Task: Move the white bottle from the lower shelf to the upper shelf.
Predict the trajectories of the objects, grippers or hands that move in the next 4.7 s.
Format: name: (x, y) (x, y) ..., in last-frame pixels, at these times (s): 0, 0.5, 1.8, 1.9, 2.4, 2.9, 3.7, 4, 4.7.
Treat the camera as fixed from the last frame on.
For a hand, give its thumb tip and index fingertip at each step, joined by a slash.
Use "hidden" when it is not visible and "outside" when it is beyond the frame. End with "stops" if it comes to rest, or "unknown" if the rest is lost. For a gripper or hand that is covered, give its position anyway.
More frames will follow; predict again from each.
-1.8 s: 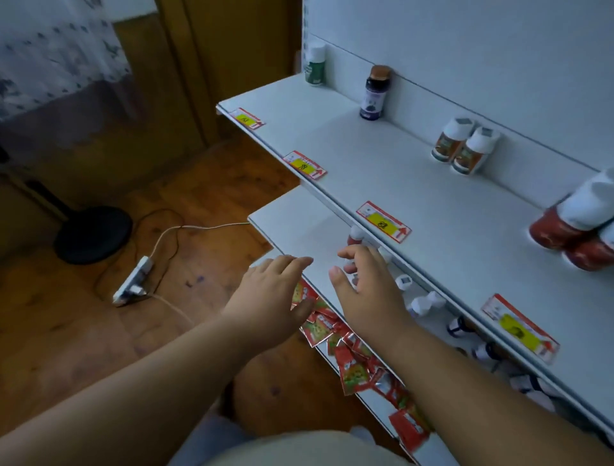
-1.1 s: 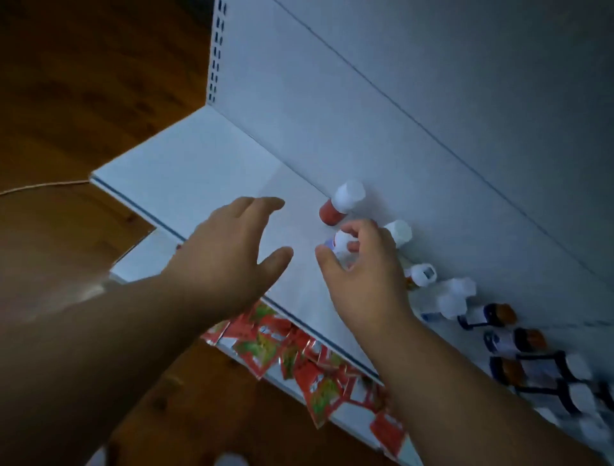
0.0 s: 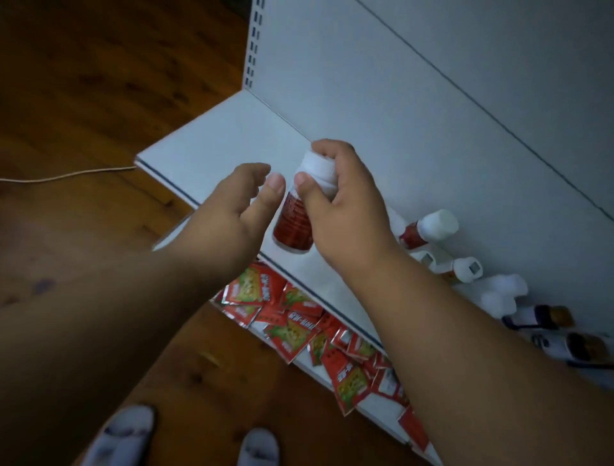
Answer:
red-label white bottle: (304, 204) hidden hidden outside outside outside stops
small orange-label white bottle: (398, 282) (398, 282) (398, 282) (398, 282) (398, 282) (398, 282) (398, 282) (398, 282) (428, 421)

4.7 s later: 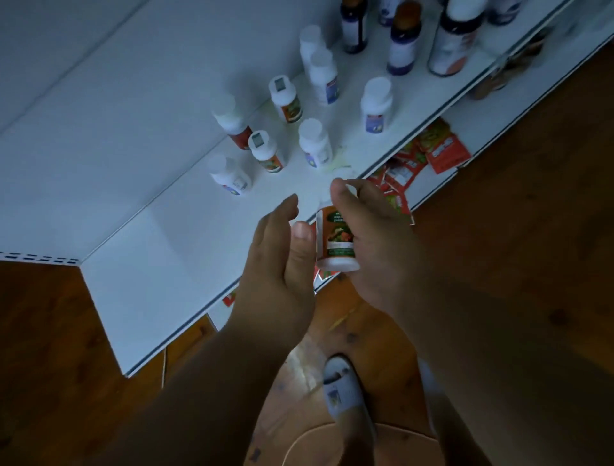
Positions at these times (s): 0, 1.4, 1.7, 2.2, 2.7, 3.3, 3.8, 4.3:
small orange-label white bottle: (338, 231) hidden outside hidden hidden hidden hidden hidden
blue-label white bottle: (230, 175) (230, 175) (230, 175) (230, 175) (230, 175) (230, 175) (230, 175) (277, 218)

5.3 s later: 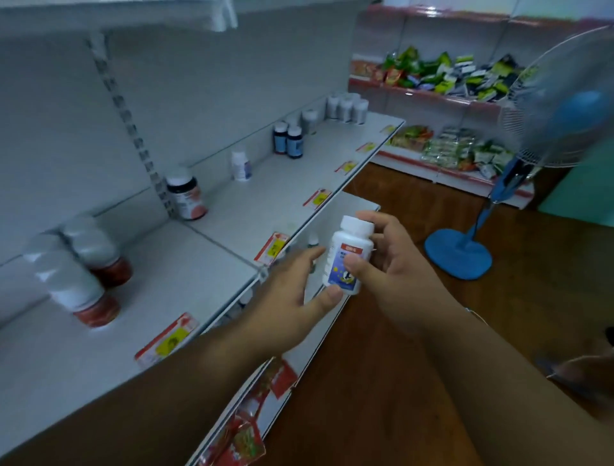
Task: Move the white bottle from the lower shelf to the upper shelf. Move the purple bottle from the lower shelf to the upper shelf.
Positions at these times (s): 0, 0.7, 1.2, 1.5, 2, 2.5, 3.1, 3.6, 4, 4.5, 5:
blue-label white bottle: (347, 255) (314, 158) (265, 152) (254, 158) (255, 155) (251, 159) stops
left hand: (343, 283)/(335, 247) (325, 172)/(295, 170) (270, 163)/(242, 144) (261, 167)/(235, 144) (265, 167)/(239, 146) (277, 211)/(245, 195) (222, 424)/(170, 424) outside outside outside outside
right hand: (343, 257)/(352, 219) (309, 158)/(307, 137) (266, 157)/(259, 140) (262, 160)/(251, 149) (264, 159)/(255, 142) (270, 190)/(257, 173) (197, 367)/(168, 353) outside outside outside outside

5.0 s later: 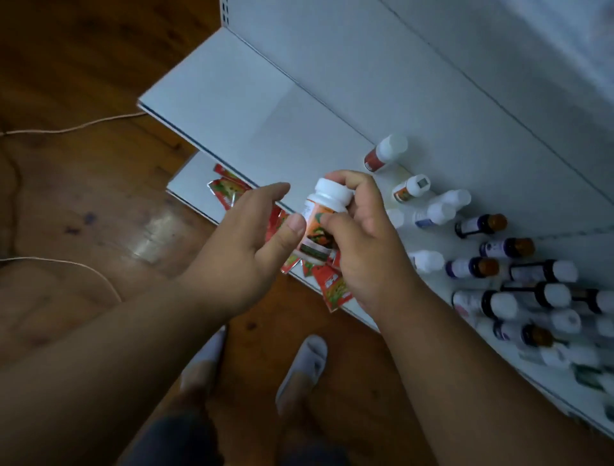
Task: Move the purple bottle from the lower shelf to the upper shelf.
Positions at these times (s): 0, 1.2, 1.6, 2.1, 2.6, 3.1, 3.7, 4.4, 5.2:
small orange-label white bottle: (322, 221) outside outside outside outside stops
red-label white bottle: (385, 153) (385, 153) (385, 153) (385, 153) (385, 153) (385, 153) (385, 153) (340, 205) hidden

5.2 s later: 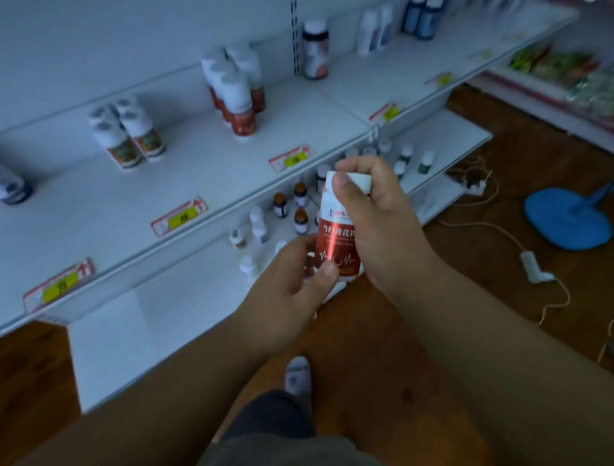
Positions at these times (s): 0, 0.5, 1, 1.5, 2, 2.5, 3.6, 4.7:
red-label white bottle: (342, 226) (364, 91) (298, 94) (263, 102) stops
blue-label white bottle: (249, 268) (249, 268) (249, 268) (249, 268) (249, 268) (249, 268) (249, 268) (414, 185)
left hand: (338, 260)/(337, 240) (369, 112)/(352, 113) (326, 107)/(280, 105) (267, 120)/(238, 84) (266, 127)/(235, 82) (309, 211)/(288, 174) (244, 315)/(235, 292) (411, 217)/(402, 209)
right hand: (332, 176)/(334, 173) (350, 47)/(359, 31) (287, 71)/(284, 51) (257, 95)/(252, 67) (262, 95)/(259, 67) (296, 147)/(283, 111) (236, 281)/(236, 261) (417, 160)/(404, 143)

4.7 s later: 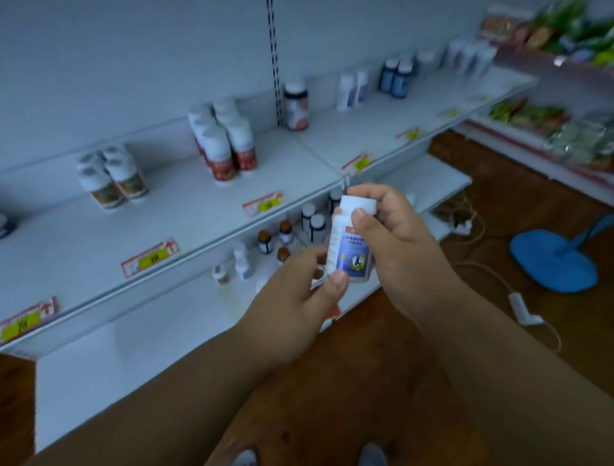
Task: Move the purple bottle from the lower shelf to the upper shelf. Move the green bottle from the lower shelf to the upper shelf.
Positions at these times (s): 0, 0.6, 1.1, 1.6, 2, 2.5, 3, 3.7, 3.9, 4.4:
blue-label white bottle: (351, 238) (404, 95) (417, 70) (371, 93) (359, 96) stops
left hand: (342, 269)/(347, 257) (406, 115)/(393, 123) (420, 83)/(396, 97) (383, 114)/(353, 106) (371, 114)/(341, 109) (373, 128)/(356, 115) (379, 179)/(358, 176) (285, 304)/(259, 292) (272, 309)/(248, 306) (274, 314)/(254, 313)
right hand: (352, 216)/(344, 200) (403, 70)/(398, 62) (410, 60)/(414, 45) (370, 88)/(363, 76) (362, 94)/(359, 84) (382, 88)/(381, 78) (381, 135)/(365, 120) (281, 290)/(273, 271) (264, 301)/(261, 280) (261, 298)/(255, 282)

